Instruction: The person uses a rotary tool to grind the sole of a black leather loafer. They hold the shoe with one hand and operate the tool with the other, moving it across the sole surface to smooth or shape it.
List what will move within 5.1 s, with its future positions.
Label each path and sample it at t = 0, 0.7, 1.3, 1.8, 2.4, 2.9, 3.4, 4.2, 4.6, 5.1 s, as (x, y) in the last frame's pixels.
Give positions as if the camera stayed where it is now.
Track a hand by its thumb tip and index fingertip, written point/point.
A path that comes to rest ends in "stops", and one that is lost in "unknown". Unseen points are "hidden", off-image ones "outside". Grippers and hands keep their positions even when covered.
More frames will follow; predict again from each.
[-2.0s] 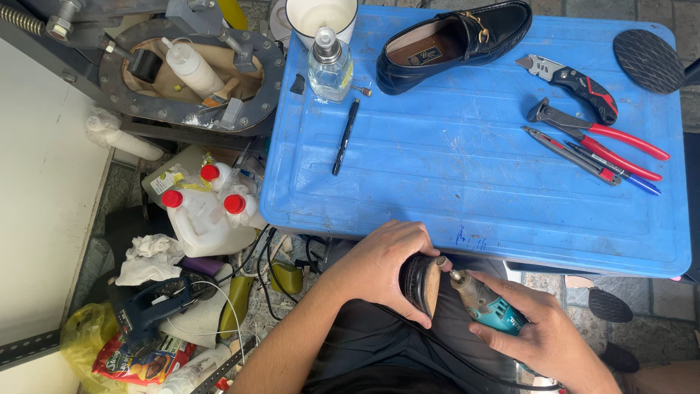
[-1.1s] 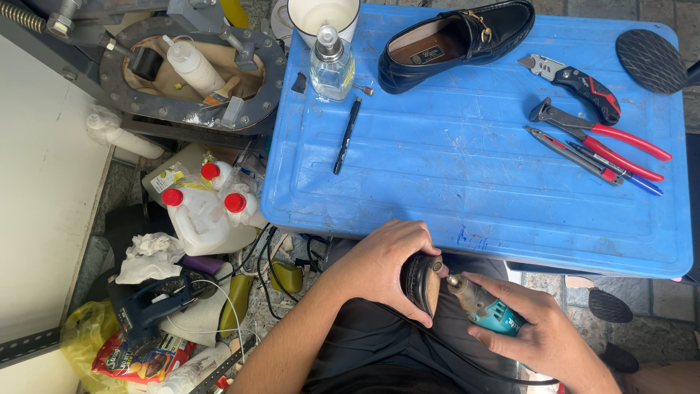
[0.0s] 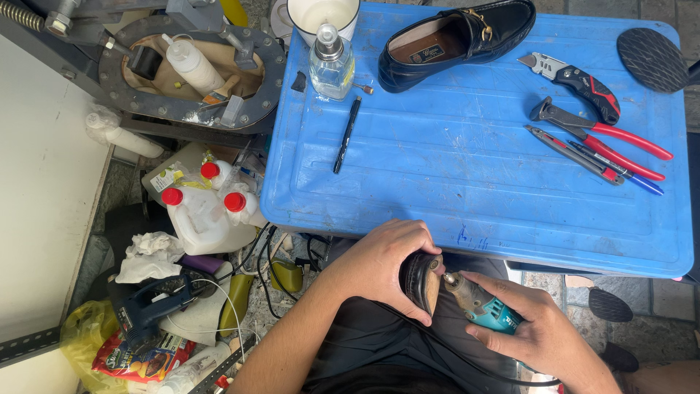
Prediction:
teal rotary tool: (487, 309) (485, 311) (490, 310) (498, 294) (492, 291) (486, 301) (489, 300) (485, 298) (492, 293) (497, 292)
left hand: (426, 327)/(431, 256) (426, 326)/(432, 255) (423, 324)/(430, 254) (407, 299)/(445, 245) (408, 299)/(450, 245) (406, 299)/(448, 244) stops
right hand: (471, 337)/(469, 274) (472, 340)/(466, 278) (477, 339)/(472, 277) (480, 320)/(485, 260) (476, 316)/(480, 256) (471, 331)/(469, 266) (468, 325)/(473, 260) (469, 324)/(473, 260) (476, 318)/(481, 257) (478, 316)/(483, 255)

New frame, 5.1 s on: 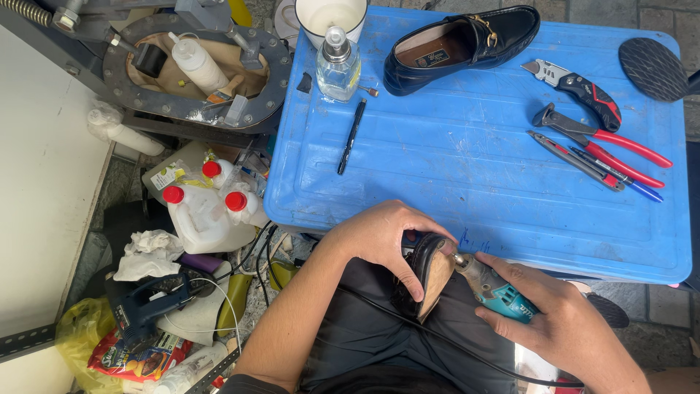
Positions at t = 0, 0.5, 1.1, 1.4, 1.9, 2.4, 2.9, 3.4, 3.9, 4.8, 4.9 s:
teal rotary tool: (499, 294) (495, 297) (500, 293) (488, 292) (484, 296) (485, 293) (497, 294) (499, 294) (492, 301) (514, 289) (515, 286)
left hand: (412, 302)/(447, 244) (412, 302)/(449, 246) (411, 301)/(451, 245) (410, 301)/(454, 247) (407, 302)/(453, 247) (408, 301)/(453, 246) (411, 303)/(449, 246) (412, 303)/(449, 245) (411, 303)/(449, 245) (436, 311)/(399, 249) (432, 308)/(402, 245)
right hand: (480, 319)/(485, 258) (476, 324)/(481, 261) (482, 317)/(490, 260) (471, 318)/(478, 260) (467, 321)/(475, 262) (468, 318)/(476, 261) (481, 321)/(487, 261) (481, 318)/(486, 259) (478, 329)/(477, 268) (496, 304)/(499, 253) (497, 300)/(502, 251)

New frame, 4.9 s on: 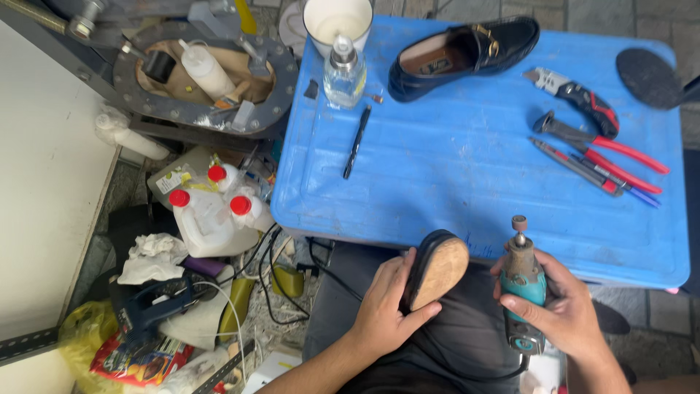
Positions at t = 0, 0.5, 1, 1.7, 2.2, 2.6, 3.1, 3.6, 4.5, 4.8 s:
black leather loafer: (435, 274) (420, 237) (398, 228) (422, 236) stops
teal rotary tool: (523, 287) (508, 296) (487, 289) (484, 275) stops
left hand: (441, 307)/(412, 245) (408, 272)/(402, 211) (393, 260)/(383, 202) (419, 274)/(415, 210) stops
right hand: (506, 300)/(510, 253) (489, 311)/(507, 260) (469, 298)/(488, 253) (463, 282)/(487, 234) (463, 285)/(488, 237) (462, 286)/(488, 237) (458, 290)/(485, 239) stops

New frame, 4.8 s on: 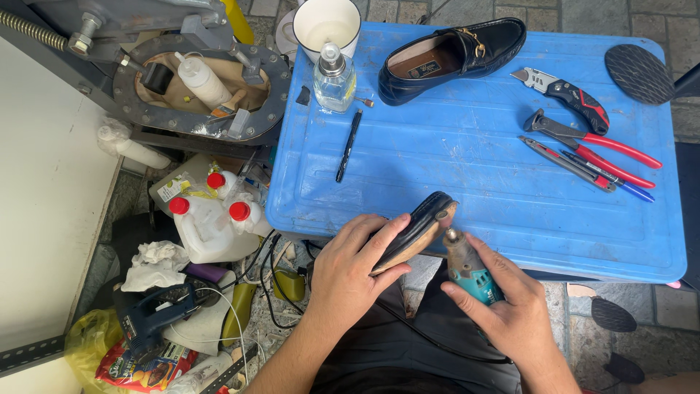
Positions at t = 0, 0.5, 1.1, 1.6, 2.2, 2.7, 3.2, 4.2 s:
right hand: (447, 290)/(473, 238) (455, 284)/(483, 233) (449, 291)/(475, 238) (458, 282)/(486, 232) (458, 286)/(484, 235) (453, 290)/(480, 238) (453, 280)/(483, 232) (440, 280)/(471, 231)

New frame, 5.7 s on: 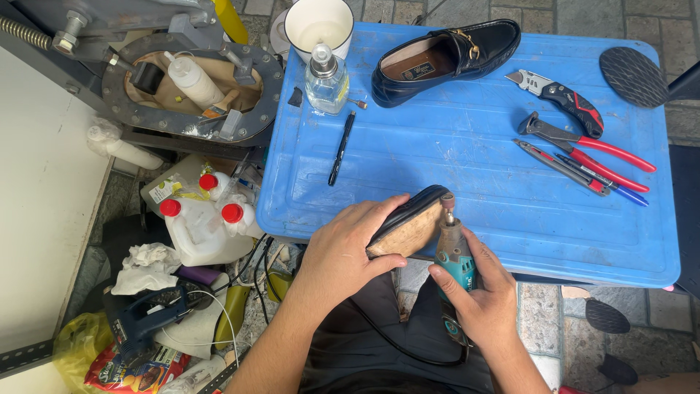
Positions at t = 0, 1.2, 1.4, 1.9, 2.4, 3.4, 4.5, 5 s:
black leather loafer: (405, 225) (409, 212) (410, 213) (421, 225) stops
teal rotary tool: (454, 268) (463, 273) (461, 271) (476, 278) (478, 282) (472, 277) (480, 275) (480, 272)
left hand: (409, 267)/(405, 196) (405, 245)/(419, 191) (405, 247)/(420, 193) (421, 261)/(426, 208) stops
right hand: (432, 270)/(463, 228) (444, 273)/(475, 239) (442, 271)/(472, 237) (459, 279)/(488, 243) (458, 288)/(486, 247) (450, 283)/(480, 242) (460, 281)/(487, 241) (458, 281)/(488, 239)

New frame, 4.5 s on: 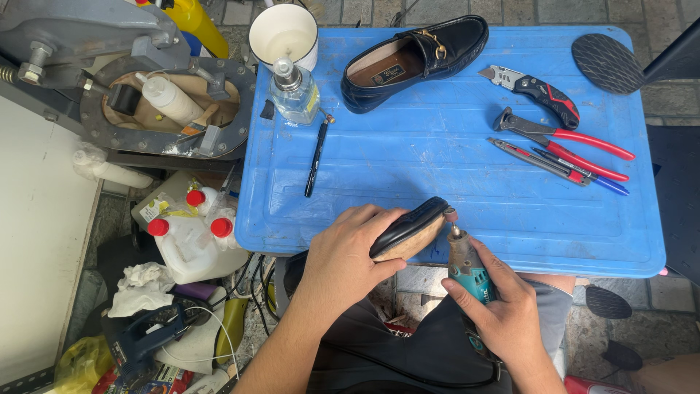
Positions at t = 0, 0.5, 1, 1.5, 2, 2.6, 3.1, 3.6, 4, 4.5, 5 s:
black leather loafer: (402, 232) (403, 232) (402, 231) (404, 231) (404, 229) (403, 230) (405, 230) (406, 223) (406, 219) (410, 216) (411, 214)
teal rotary tool: (468, 277) (468, 274) (456, 282) (463, 274) (450, 285) (450, 287) (459, 280) (481, 276) (488, 275) (475, 273) (475, 269)
left hand: (405, 269)/(405, 214) (404, 267)/(404, 212) (406, 269)/(404, 213) (407, 267)/(405, 211) (406, 268)/(405, 213) (405, 266)/(404, 211) (406, 267)/(405, 211) (418, 250)/(400, 199) (404, 247)/(405, 159) (400, 258)/(423, 187) (403, 258)/(421, 186)
right hand: (447, 285)/(474, 242) (446, 284)/(474, 239) (433, 293)/(462, 244) (438, 282)/(470, 238) (427, 295)/(455, 246) (426, 297)/(455, 247) (434, 288)/(467, 240) (462, 283)/(490, 241) (469, 281)/(497, 240) (456, 277)/(486, 236) (453, 273)/(486, 232)

